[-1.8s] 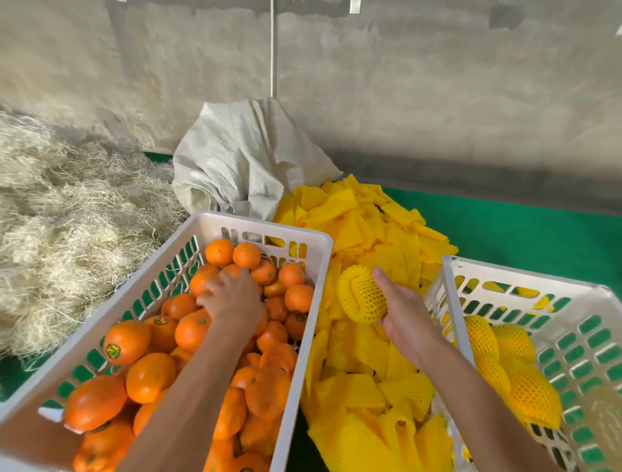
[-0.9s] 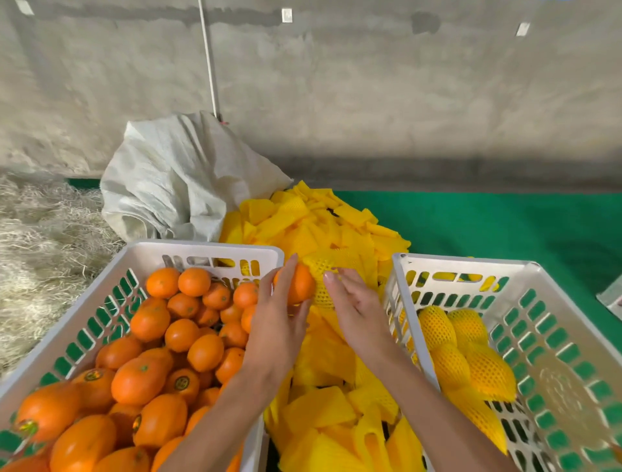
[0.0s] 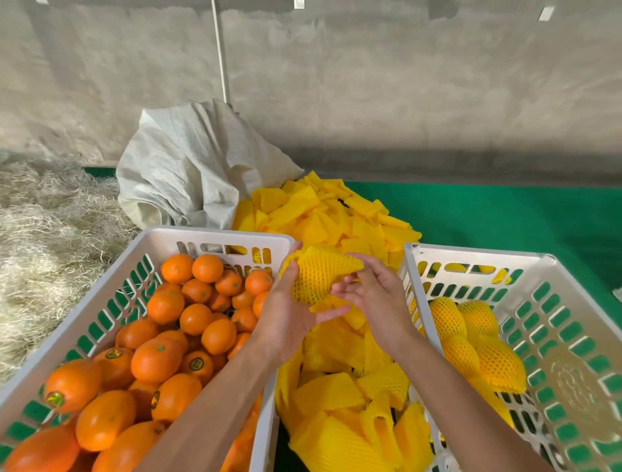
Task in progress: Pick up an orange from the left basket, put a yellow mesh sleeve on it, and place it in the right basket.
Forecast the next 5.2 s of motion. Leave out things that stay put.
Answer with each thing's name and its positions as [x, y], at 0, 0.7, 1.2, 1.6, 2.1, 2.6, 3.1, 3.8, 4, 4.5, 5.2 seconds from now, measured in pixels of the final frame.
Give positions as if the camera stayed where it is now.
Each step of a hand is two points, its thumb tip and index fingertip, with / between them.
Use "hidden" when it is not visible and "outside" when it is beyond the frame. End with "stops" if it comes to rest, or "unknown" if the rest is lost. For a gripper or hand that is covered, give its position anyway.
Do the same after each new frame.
orange: [311, 275] [308, 279] [313, 286] [313, 288] [332, 274] [350, 278] [512, 323] [538, 405] [524, 405] [542, 422] [527, 411]
yellow mesh sleeve: [319, 272] [315, 275] [320, 284] [316, 285] [330, 276] [347, 276] [509, 319] [538, 404] [524, 405] [542, 422] [527, 412]
left hand: [300, 259]/[308, 242] [296, 262]/[303, 258] [296, 266]/[312, 265] [296, 263]/[320, 272] [304, 263]/[321, 263] [331, 270]/[317, 257] [374, 360]/[376, 352] [353, 455]/[345, 394] [347, 450]/[342, 395] [340, 426]/[339, 388] [353, 342]/[349, 349]
right hand: [360, 265]/[349, 256] [333, 283]/[337, 255] [339, 281]/[340, 260] [344, 278]/[343, 267] [366, 261]/[357, 260] [333, 296]/[356, 250] [481, 324]/[527, 310] [515, 394]/[543, 397] [502, 382]/[522, 382] [513, 402]/[541, 403] [483, 322]/[483, 329]

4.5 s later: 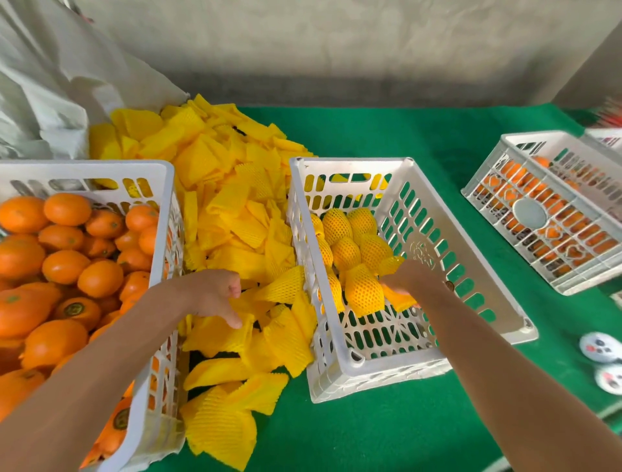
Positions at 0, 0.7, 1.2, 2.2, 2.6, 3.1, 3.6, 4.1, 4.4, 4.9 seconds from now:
orange: [100, 278] [100, 278] [100, 278] [100, 278] [94, 276] [167, 174] [203, 194] [205, 199] [181, 187] [236, 186]
yellow mesh sleeve: hidden [253, 267] [223, 195] [221, 208] [225, 205] [233, 196] [225, 196] [217, 187] [182, 187] [237, 187]
left hand: [242, 326]/[241, 297] [246, 254]/[242, 261] [213, 191]/[198, 174] [165, 173]/[176, 196] [109, 281]/[122, 261] [178, 181]/[170, 172] [194, 185]/[210, 202] [215, 195]/[199, 197] [188, 212]/[185, 190] [215, 202]/[215, 185]
right hand: [382, 277]/[402, 274] [354, 217]/[357, 223] [217, 196]/[214, 188] [227, 179]/[212, 182] [235, 178]/[228, 180] [245, 172]/[238, 175] [227, 173]/[217, 176] [227, 173]/[227, 162] [192, 188]/[203, 187] [223, 166]/[232, 164]

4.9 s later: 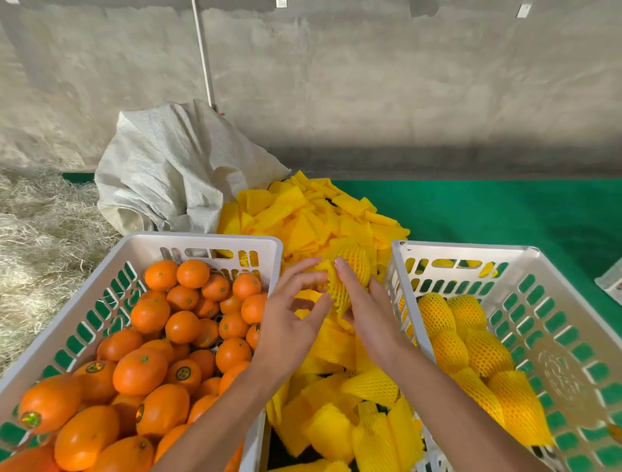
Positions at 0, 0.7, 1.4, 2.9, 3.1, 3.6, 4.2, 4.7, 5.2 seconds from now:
orange: [348, 277] [482, 380] [456, 461] hidden hidden hidden hidden hidden hidden
yellow mesh sleeve: [348, 277] [472, 374] [450, 455] hidden hidden hidden hidden hidden hidden
yellow mesh sleeve: hidden hidden hidden [329, 277] [331, 285] [301, 296] [304, 294] [314, 299] [317, 297]
left hand: [326, 292]/[329, 277] [353, 316]/[339, 332] [359, 357]/[354, 364] [310, 288]/[308, 272] [305, 283]/[308, 279] [300, 278]/[318, 280] [316, 270]/[305, 288] [289, 261]/[307, 268] [255, 347]/[233, 358]
right hand: [340, 260]/[342, 251] [461, 360]/[476, 373] [431, 442]/[452, 442] [348, 271]/[332, 270] [351, 272]/[336, 268] [313, 288]/[310, 278] [289, 310]/[308, 292] [330, 286]/[307, 281] [331, 289]/[323, 284]

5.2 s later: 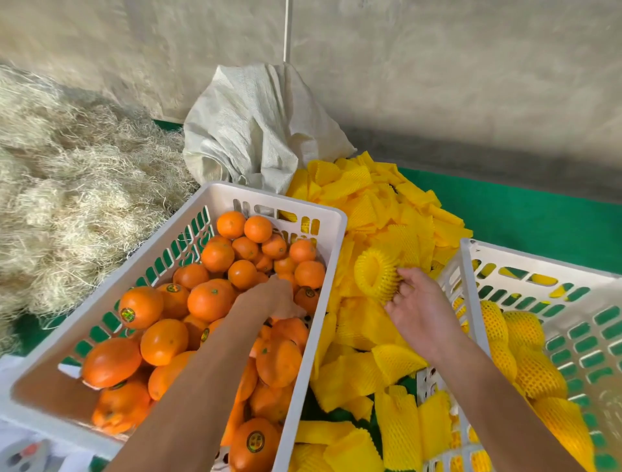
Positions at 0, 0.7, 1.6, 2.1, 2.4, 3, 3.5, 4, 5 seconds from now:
orange with sticker: [284, 313] [313, 260] [393, 272] [394, 277] [391, 277] [398, 255] [411, 256] [396, 258] [561, 457]
yellow mesh sleeve: [376, 274] [376, 277] [405, 274] [416, 267] [405, 261] [399, 254] [413, 255] [396, 258] [561, 457]
left hand: [305, 307]/[284, 312] [329, 262]/[314, 238] [396, 270]/[389, 259] [410, 278]/[374, 270] [408, 279]/[363, 247] [368, 266]/[376, 237] [393, 273]/[384, 231] [393, 283]/[371, 236] [383, 327]/[381, 317]
right hand: [393, 270]/[383, 264] [392, 270]/[386, 263] [408, 255]/[399, 249] [415, 256]/[416, 246] [401, 259]/[397, 251] [414, 251]/[407, 239] [439, 243]/[419, 255] [408, 255]/[406, 253] [513, 429]/[560, 425]

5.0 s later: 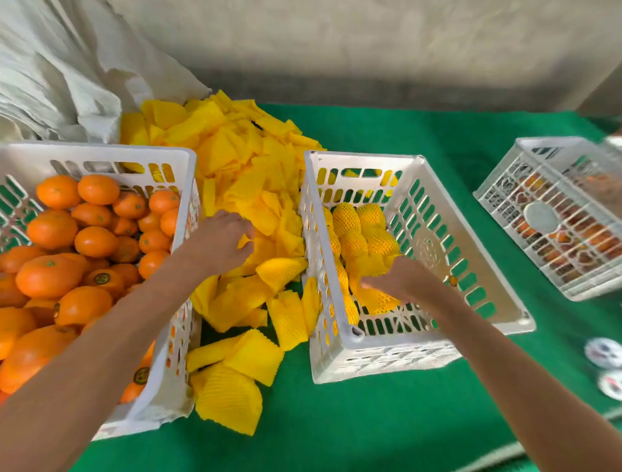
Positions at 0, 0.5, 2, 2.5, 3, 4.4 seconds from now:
orange with sticker: [374, 280] [387, 324] [366, 311] hidden hidden hidden
yellow mesh sleeve: [374, 280] [387, 324] [366, 311] hidden hidden hidden
yellow mesh sleeve: hidden hidden [256, 293] [228, 203] [237, 191] [244, 196]
left hand: [251, 243]/[250, 236] [246, 262]/[243, 254] [270, 266]/[250, 269] [218, 174]/[221, 190] [227, 198]/[222, 185] [174, 288]/[166, 267]
right hand: [358, 281]/[391, 269] [368, 328]/[387, 303] [332, 191]/[336, 200] [226, 183]/[225, 194] [248, 181]/[241, 182] [262, 168]/[252, 178]

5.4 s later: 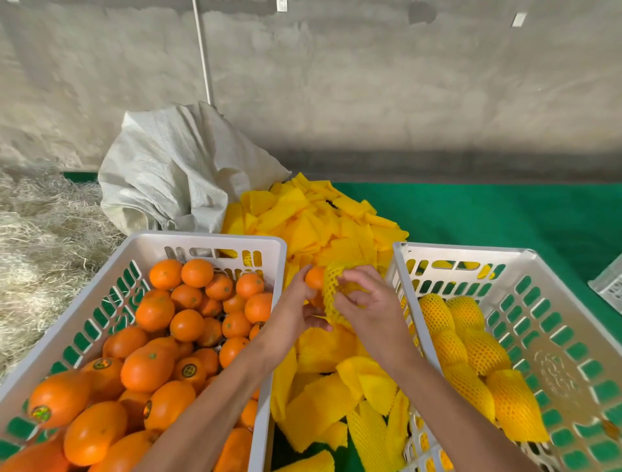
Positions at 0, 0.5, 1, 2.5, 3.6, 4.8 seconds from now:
orange: [319, 282] [323, 285] [328, 280] [318, 285] [337, 289] outside
yellow mesh sleeve: [338, 293] [327, 283] [328, 281] [321, 285] [337, 287] outside
left hand: [329, 294]/[322, 266] [317, 272]/[309, 247] [304, 276]/[317, 273] [300, 269]/[319, 270] [313, 277]/[318, 264] [341, 307]/[346, 313]
right hand: [333, 292]/[331, 278] [369, 266]/[363, 255] [358, 270]/[349, 268] [352, 297]/[346, 282] [323, 292]/[339, 262] [534, 467]/[550, 425]

